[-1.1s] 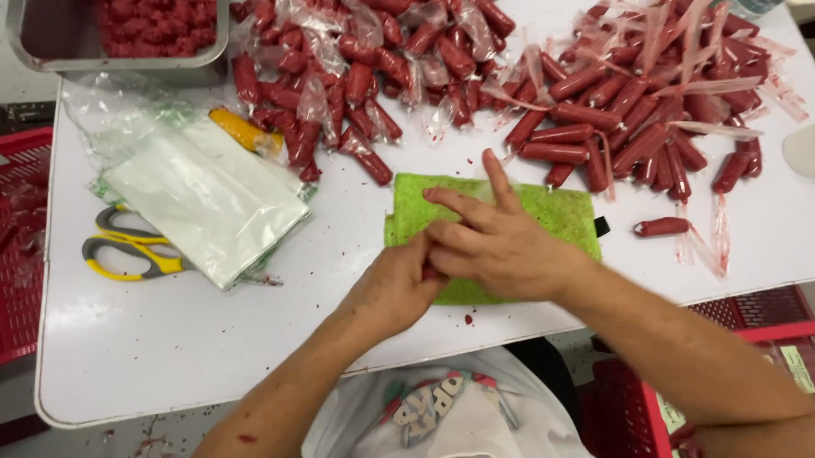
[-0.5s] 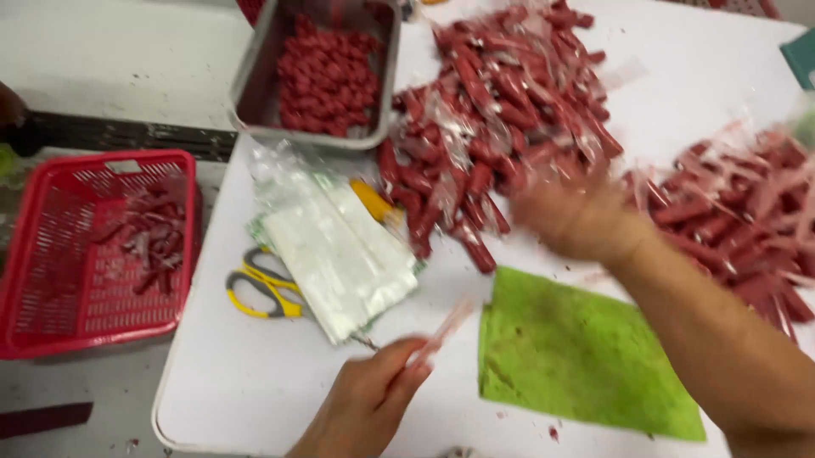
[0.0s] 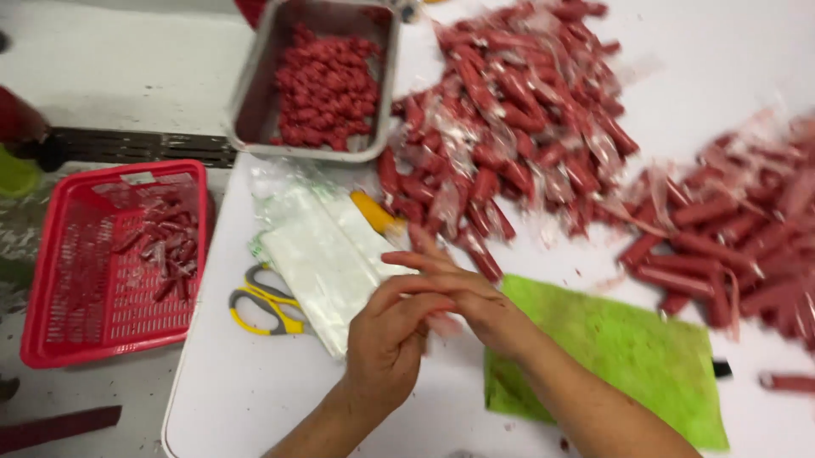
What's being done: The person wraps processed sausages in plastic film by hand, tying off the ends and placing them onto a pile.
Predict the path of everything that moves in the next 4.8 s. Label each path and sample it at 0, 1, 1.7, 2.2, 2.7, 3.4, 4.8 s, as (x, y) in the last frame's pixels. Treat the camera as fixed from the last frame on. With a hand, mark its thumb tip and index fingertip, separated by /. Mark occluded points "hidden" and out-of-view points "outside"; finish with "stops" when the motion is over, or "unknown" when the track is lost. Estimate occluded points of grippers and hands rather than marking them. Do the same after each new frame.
red sausage in plastic film: (480, 254) (480, 254) (480, 254) (480, 254) (480, 254) (510, 303) (626, 393)
left hand: (421, 317)/(446, 307) outside/(550, 417) (638, 456)/outside (647, 440)/(607, 403) (660, 371)/(676, 373) (521, 268)/(505, 271) outside/(568, 429)
right hand: (430, 297)/(386, 289) (609, 440)/(603, 441) (653, 434)/(655, 430) (636, 422)/(619, 419) (618, 377)/(620, 382) (571, 343)/(569, 299) (602, 448)/(598, 440)

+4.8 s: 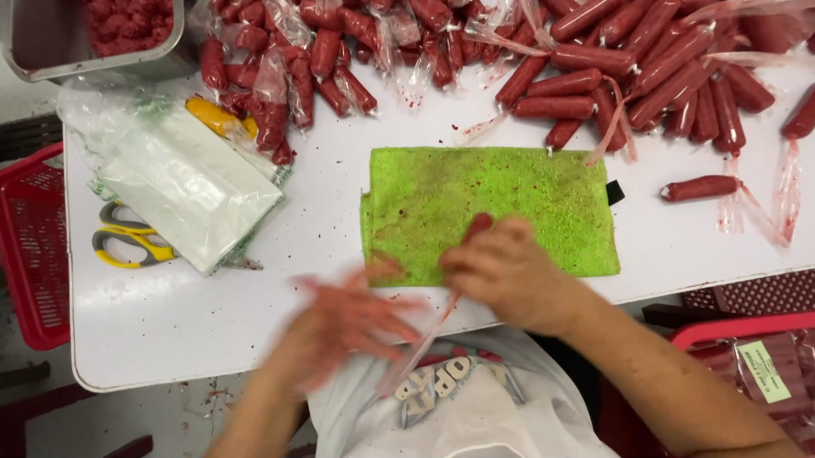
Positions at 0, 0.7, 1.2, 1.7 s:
red sausage in plastic film: (476, 234) (432, 235) (450, 227) (459, 235)
left hand: (334, 315)/(399, 280) (469, 259)/(481, 265) (474, 259)/(440, 236) (482, 256)/(451, 239)
right hand: (450, 291)/(450, 285) (471, 243)/(467, 250) (476, 237)/(451, 243) (490, 242)/(457, 249)

